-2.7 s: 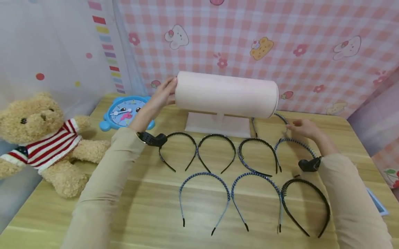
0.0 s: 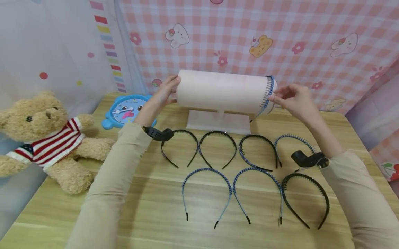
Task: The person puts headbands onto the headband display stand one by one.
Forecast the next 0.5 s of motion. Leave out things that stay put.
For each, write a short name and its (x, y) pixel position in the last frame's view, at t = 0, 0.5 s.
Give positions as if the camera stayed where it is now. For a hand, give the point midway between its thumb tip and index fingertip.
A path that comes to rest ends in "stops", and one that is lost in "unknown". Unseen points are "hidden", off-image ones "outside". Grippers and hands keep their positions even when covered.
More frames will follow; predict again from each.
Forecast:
right hand: (267, 97) (265, 87)

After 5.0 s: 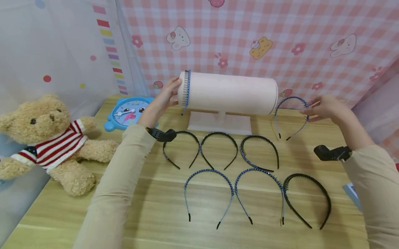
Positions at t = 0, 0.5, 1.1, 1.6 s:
light blue toothed headband: (292, 113) (280, 96) (270, 96) hidden
right hand: (299, 109) (276, 95) (274, 89) unknown

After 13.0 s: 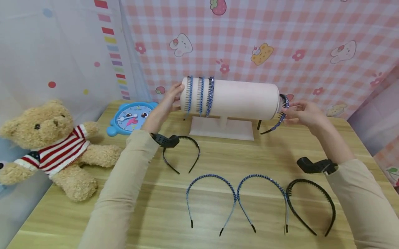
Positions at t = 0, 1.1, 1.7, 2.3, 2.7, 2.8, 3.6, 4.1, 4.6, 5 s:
black headband with blue sparkles: (281, 113) (269, 100) (250, 99) (232, 98) (229, 98) (227, 98) (221, 97) stops
black headband with blue sparkles: (181, 151) (181, 151) (181, 151) (181, 151) (181, 151) (181, 151) (181, 151) (181, 151) (181, 151) (198, 150)
right hand: (277, 108) (263, 99) (246, 97) (228, 95) (225, 94) (224, 94) (218, 92) (206, 123) (195, 143) (210, 142)

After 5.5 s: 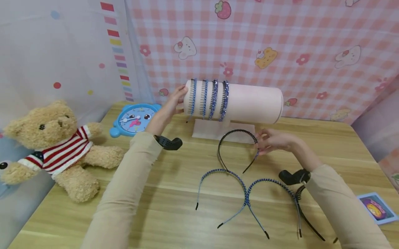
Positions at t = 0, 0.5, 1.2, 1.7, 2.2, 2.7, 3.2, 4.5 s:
black headband with blue sparkles: (238, 147) (234, 143) (260, 139) (292, 141) (289, 108) (280, 106) (279, 107) hidden
right hand: (251, 142) (250, 144) (273, 147) (287, 138) (278, 118) (273, 116) (272, 107) unknown

